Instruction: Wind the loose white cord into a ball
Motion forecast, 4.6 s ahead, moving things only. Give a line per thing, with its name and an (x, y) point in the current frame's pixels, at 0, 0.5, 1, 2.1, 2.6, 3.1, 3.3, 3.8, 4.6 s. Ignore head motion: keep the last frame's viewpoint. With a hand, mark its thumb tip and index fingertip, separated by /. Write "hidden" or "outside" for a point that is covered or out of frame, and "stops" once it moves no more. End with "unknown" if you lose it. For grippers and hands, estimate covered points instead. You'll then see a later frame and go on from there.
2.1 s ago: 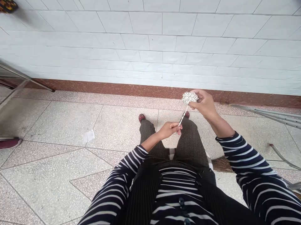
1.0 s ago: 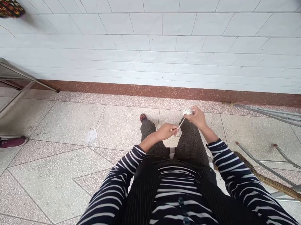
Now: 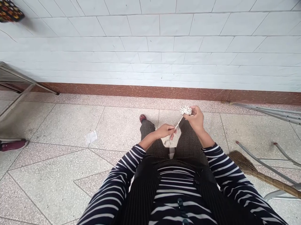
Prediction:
ball of white cord: (186, 111) (178, 131) (185, 132) (190, 114) (187, 123) (194, 113) (195, 104) (179, 133) (177, 135)
left hand: (178, 132)/(176, 136) (175, 126)/(170, 131) (176, 128)/(178, 128) (173, 134)/(175, 137) (175, 127)/(177, 132) (177, 128)/(178, 130) (171, 137)/(170, 141) (169, 125)/(171, 129) (175, 131)/(175, 134)
right hand: (184, 114)/(189, 109) (181, 135)/(178, 129) (189, 137)/(183, 129) (191, 117)/(190, 109) (186, 128)/(186, 120) (194, 117)/(195, 109) (195, 107)/(198, 104) (181, 138)/(179, 130) (179, 139)/(179, 131)

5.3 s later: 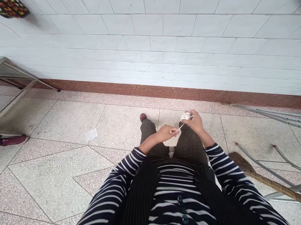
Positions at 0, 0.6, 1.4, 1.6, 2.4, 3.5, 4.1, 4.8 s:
ball of white cord: (186, 117) (187, 120) (185, 123) (188, 111) (177, 126) (181, 116) (175, 128) (176, 114)
left hand: (178, 132)/(176, 137) (177, 134)/(175, 139) (172, 121)/(172, 124) (172, 128)/(171, 132) (175, 118)/(176, 121) (169, 123)/(170, 126) (172, 121)/(173, 122) (162, 103)/(163, 105)
right hand: (183, 121)/(186, 114) (186, 121)/(186, 118) (186, 127)/(184, 114) (187, 114)/(188, 105) (180, 130)/(176, 122) (182, 121)/(182, 110) (177, 130)/(175, 125) (179, 120)/(175, 108)

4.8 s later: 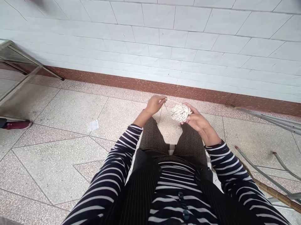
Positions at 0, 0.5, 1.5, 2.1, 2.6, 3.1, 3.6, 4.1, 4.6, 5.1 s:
ball of white cord: (181, 113) (198, 100) (190, 112) (192, 113) (175, 128) (191, 107) (176, 131) (187, 115) (179, 133) (180, 127)
left hand: (167, 100)/(167, 103) (161, 86)/(163, 86) (176, 113)/(180, 106) (174, 127)/(173, 131) (175, 120)/(175, 123) (176, 128)/(174, 133) (174, 123)/(173, 125) (177, 128)/(175, 133) (176, 128)/(176, 130) (173, 121)/(173, 124)
right hand: (184, 119)/(181, 107) (200, 107)/(196, 88) (194, 116)/(190, 107) (192, 117)/(193, 106) (177, 133)/(174, 125) (188, 110)/(194, 105) (180, 134)/(177, 128) (186, 116)/(192, 109) (182, 135)/(179, 128) (184, 132)/(180, 117)

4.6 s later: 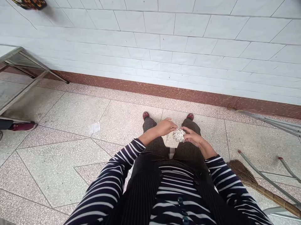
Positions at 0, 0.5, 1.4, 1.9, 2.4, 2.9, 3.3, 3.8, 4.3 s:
ball of white cord: (179, 135) (180, 129) (213, 105) (246, 101) (234, 96) (222, 92) (186, 110) (192, 107) (201, 106)
left hand: (176, 130)/(176, 132) (173, 124)/(174, 126) (170, 123)/(172, 126) (159, 117)/(159, 122) (172, 117)/(173, 114) (175, 132)/(175, 133) (185, 121)/(186, 120) (179, 124)/(180, 119) (177, 138)/(175, 144)
right hand: (182, 138)/(179, 131) (183, 135)/(180, 119) (209, 114)/(214, 99) unknown

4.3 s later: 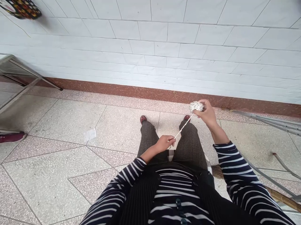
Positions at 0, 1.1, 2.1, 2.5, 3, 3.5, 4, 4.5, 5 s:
ball of white cord: (197, 108) (191, 119) (186, 127) (188, 118) (186, 121) (182, 135) (192, 121) (211, 104) (249, 91)
left hand: (175, 140)/(174, 146) (178, 132)/(177, 137) (174, 130)/(175, 134) (175, 136)/(174, 141) (175, 132)/(172, 138) (175, 127)/(175, 129) (176, 127)/(176, 132) (173, 130)/(172, 132) (163, 129)/(166, 130)

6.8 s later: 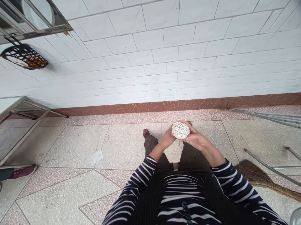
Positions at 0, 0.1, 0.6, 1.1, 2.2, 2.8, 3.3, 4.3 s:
ball of white cord: (181, 131) (177, 130) (174, 125) (181, 139) (184, 104) (180, 107) (178, 135) (193, 93)
left hand: (180, 135)/(178, 127) (179, 132)/(180, 129) (171, 143)/(170, 146) (171, 135)/(172, 142) (166, 144)/(168, 140) (175, 138)/(174, 146) (169, 127)/(172, 129) (173, 137)/(175, 143)
right hand: (184, 139)/(180, 122) (181, 137)/(176, 121) (174, 131)/(173, 120) (184, 149)/(177, 131) (181, 111)/(185, 96) (177, 115)/(180, 104) (180, 140)/(174, 129) (187, 103)/(197, 84)

